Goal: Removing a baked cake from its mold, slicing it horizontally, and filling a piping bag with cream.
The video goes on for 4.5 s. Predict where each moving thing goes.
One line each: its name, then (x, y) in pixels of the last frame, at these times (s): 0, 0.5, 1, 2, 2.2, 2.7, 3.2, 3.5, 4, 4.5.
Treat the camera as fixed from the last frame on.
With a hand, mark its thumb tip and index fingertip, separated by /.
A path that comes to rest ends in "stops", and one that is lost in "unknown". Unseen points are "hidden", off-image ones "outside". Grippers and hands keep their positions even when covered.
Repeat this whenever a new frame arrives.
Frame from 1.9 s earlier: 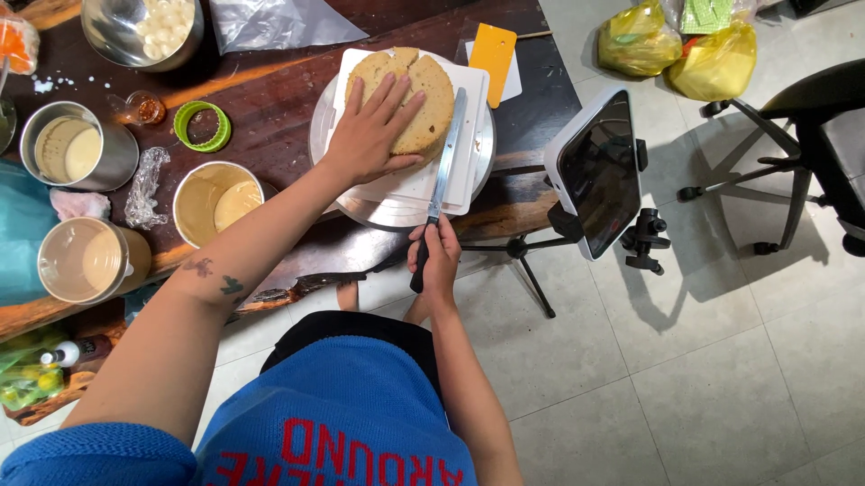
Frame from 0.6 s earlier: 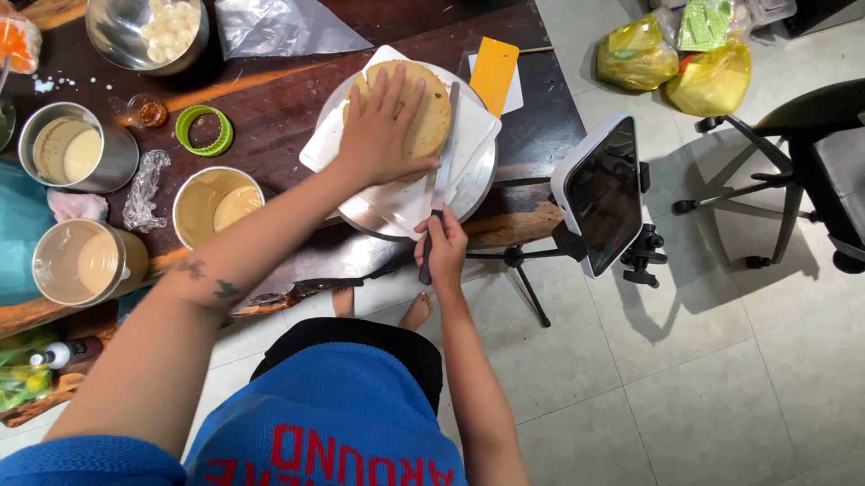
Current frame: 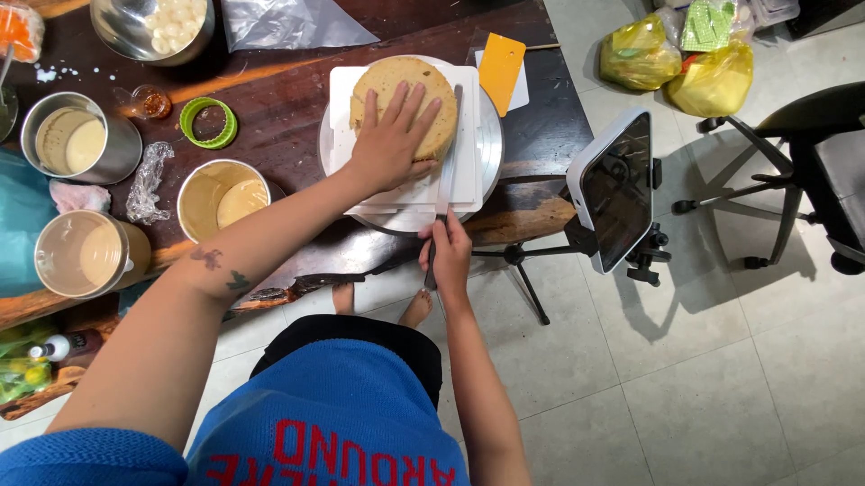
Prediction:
sponge cake bottom layer: (419, 157) (380, 150) (415, 165) (430, 151) (419, 163) (430, 156) (427, 156) (421, 158) (427, 156) (411, 161)
long serrated knife with black handle: (445, 186) (444, 193) (448, 185) (449, 193) (457, 206) (452, 207) (449, 221) (448, 197) (439, 202) (433, 201)
left hand: (435, 170)/(439, 104) (455, 145)/(424, 74) (397, 204)/(441, 124) (454, 161)/(433, 79) (407, 193)/(433, 102) (437, 167)/(434, 94) (431, 169)/(418, 73) (417, 171)/(430, 95) (442, 163)/(425, 87) (421, 144)/(385, 47)
right hand: (436, 224)/(431, 207) (436, 231)/(431, 214) (443, 218)/(439, 199) (444, 225)/(440, 204) (455, 241)/(453, 218) (447, 247)/(446, 222) (442, 258)/(441, 235) (441, 230)/(436, 209) (430, 234)/(428, 213) (429, 231)/(425, 216)

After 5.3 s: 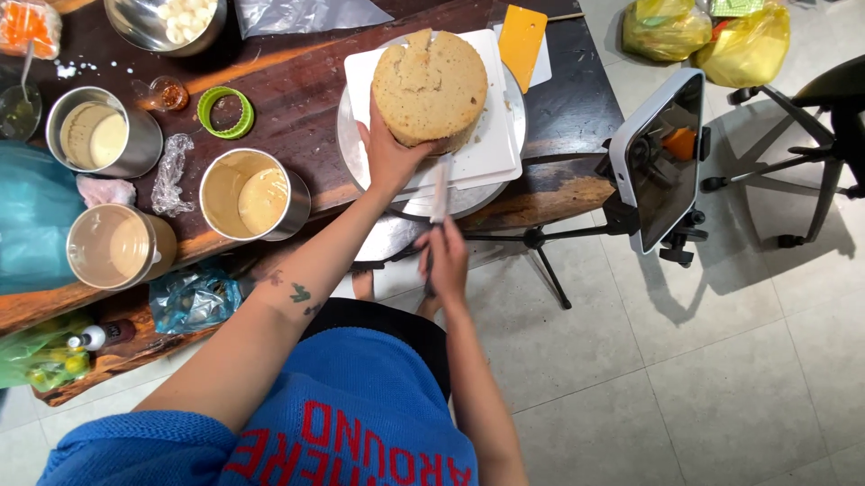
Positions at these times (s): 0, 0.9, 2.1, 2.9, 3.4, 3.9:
round metal cake turntable: (430, 128) (436, 126) (436, 111) (424, 113) (426, 119) (425, 120)
long serrated knife with black handle: (439, 200) (420, 182) (397, 155) (369, 213) (477, 188) (462, 176)
left hand: (442, 145)/(378, 83) (364, 83)/(371, 73) (379, 105)/(393, 87) (382, 86)/(354, 16) (438, 143)/(444, 91) (440, 147)/(448, 87)
right hand: (434, 231)/(432, 211) (415, 209)/(410, 193) (396, 176)/(387, 163) (380, 242)/(380, 211) (472, 228)/(481, 200) (457, 214)/(462, 186)

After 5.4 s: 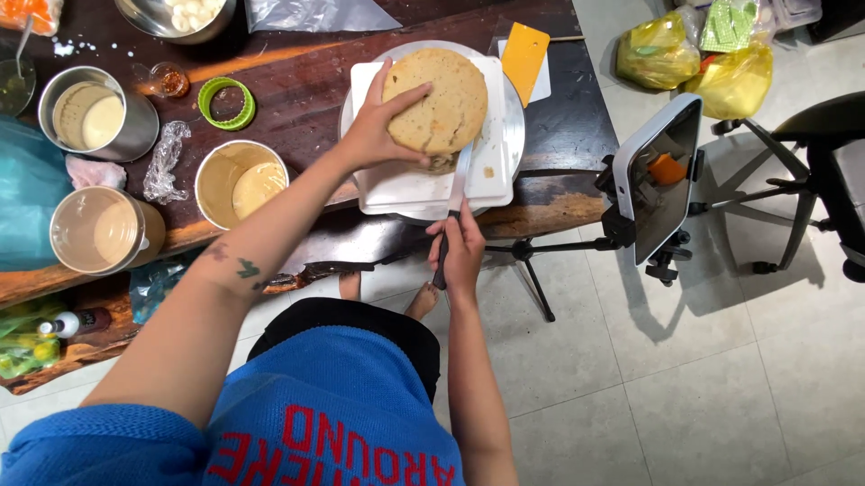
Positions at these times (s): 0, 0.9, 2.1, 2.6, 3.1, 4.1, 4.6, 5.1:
round metal cake turntable: (431, 132) (430, 130) (427, 131) (430, 134) (434, 134) (436, 134) (432, 134) (440, 149)
long serrated knife with black handle: (457, 189) (452, 209) (446, 201) (451, 202) (451, 196) (436, 204) (423, 201) (422, 200)
left hand: (423, 170)/(430, 91) (463, 156)/(425, 90) (449, 160)/(393, 96) (409, 169)/(392, 77) (448, 154)/(453, 93) (435, 152)/(430, 86) (448, 156)/(426, 93) (409, 75)/(418, 62)
right hand: (452, 221)/(460, 193) (445, 239)/(454, 211) (437, 234)/(445, 206) (443, 236)/(451, 207) (440, 229)/(451, 200) (429, 236)/(439, 206) (417, 225)/(425, 197) (417, 226)/(428, 199)

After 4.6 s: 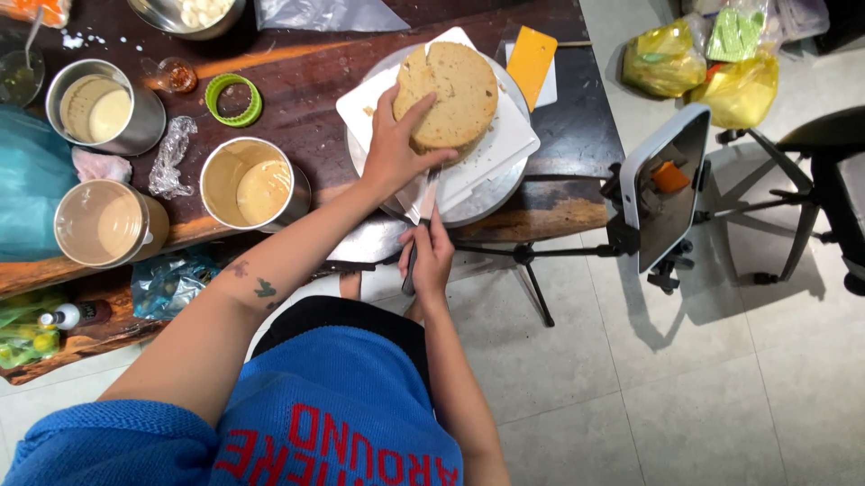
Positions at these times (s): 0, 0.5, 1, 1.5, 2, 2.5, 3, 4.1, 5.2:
sponge cake top layer: (445, 96) (453, 112) (454, 108) (450, 109) (460, 127) (469, 127) (348, 121) (240, 206) (238, 190)
sponge cake bottom layer: (446, 153) (450, 169) (446, 163) (441, 164) (452, 169) stops
white square cake board: (438, 127) (441, 141) (439, 133) (441, 135) (455, 157) stops
round metal cake turntable: (438, 136) (444, 151) (444, 141) (442, 144) (457, 162) stops
long serrated knife with black handle: (427, 203) (421, 196) (398, 178) (385, 172) (476, 83) (518, 93) (364, 45) (205, 143) (294, 75)
left hand: (453, 159)/(433, 97) (417, 79)/(425, 67) (411, 84)/(418, 70) (401, 82)/(404, 59) (399, 108)/(419, 125) (447, 112)/(449, 126) (332, 108)/(349, 103) (249, 202)/(234, 197) (283, 207)/(227, 174)
right hand: (420, 226)/(429, 199) (420, 227)/(431, 201) (403, 215)/(415, 189) (402, 206)/(407, 183) (486, 187)/(489, 183) (514, 126)/(528, 129) (399, 125)/(431, 109) (280, 212)/(296, 195) (351, 140)/(363, 116)

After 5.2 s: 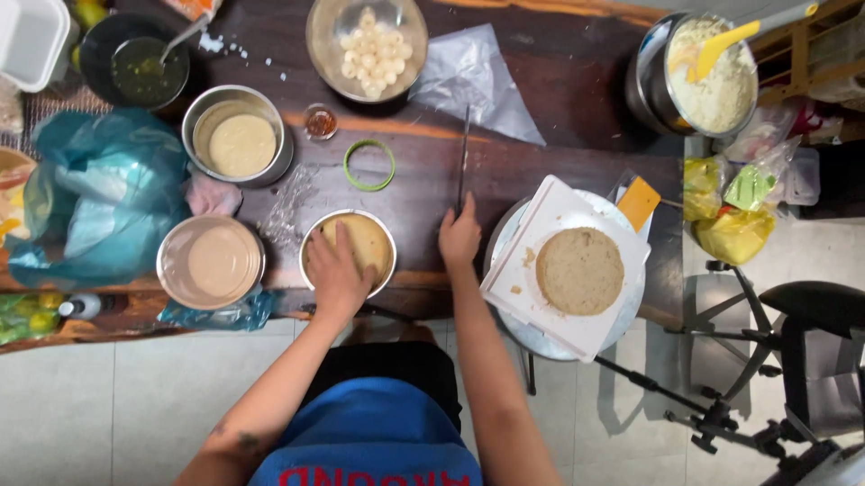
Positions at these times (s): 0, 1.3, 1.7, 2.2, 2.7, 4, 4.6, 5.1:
sponge cake top layer: (351, 251) (435, 256) (435, 256) hidden hidden hidden hidden hidden
long serrated knife with black handle: (464, 169) (482, 187) (482, 187) (482, 187) hidden hidden hidden hidden
clear plastic piping bag: (476, 84) (485, 362) (576, 458) outside (833, 484) (831, 255) (821, 164) (852, 137)
left hand: (372, 264)/(330, 219) (468, 347)/(480, 314) (580, 463)/(580, 458) outside outside outside outside outside
right hand: (450, 210)/(469, 191) (486, 375)/(496, 346) (599, 479)/(593, 452) outside outside (832, 241)/(826, 249) (824, 121)/(810, 134) outside/(822, 91)

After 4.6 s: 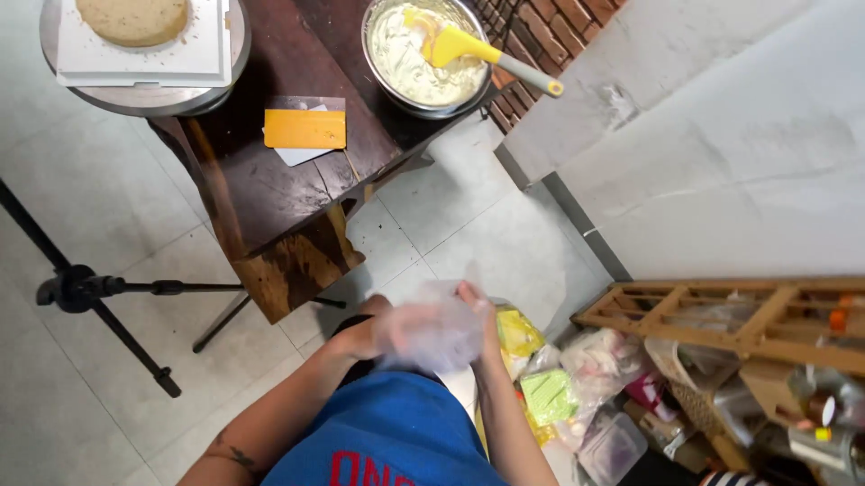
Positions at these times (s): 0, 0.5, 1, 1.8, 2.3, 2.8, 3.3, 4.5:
clear plastic piping bag: (432, 328) (404, 247) (437, 191) (423, 193) (431, 190) (416, 185) (430, 181) (419, 185)
yellow spatula with grey handle: (487, 55) (487, 55) (487, 55) outside (487, 1) (519, 71) (500, 110) (532, 60)
left hand: (427, 326)/(452, 312) (424, 264)/(430, 240) (456, 230)/(433, 158) (421, 175)/(393, 174) (426, 174)/(410, 171) (413, 168)/(398, 164) (423, 167)/(410, 160) (424, 175)/(403, 159)
right hand: (467, 284)/(457, 294) (472, 246)/(451, 216) (467, 213)/(445, 194) (566, 16)/(530, 7) (489, 25)/(464, 25) (528, 99)/(519, 105) (497, 143)/(498, 155) (554, 116)/(539, 87)

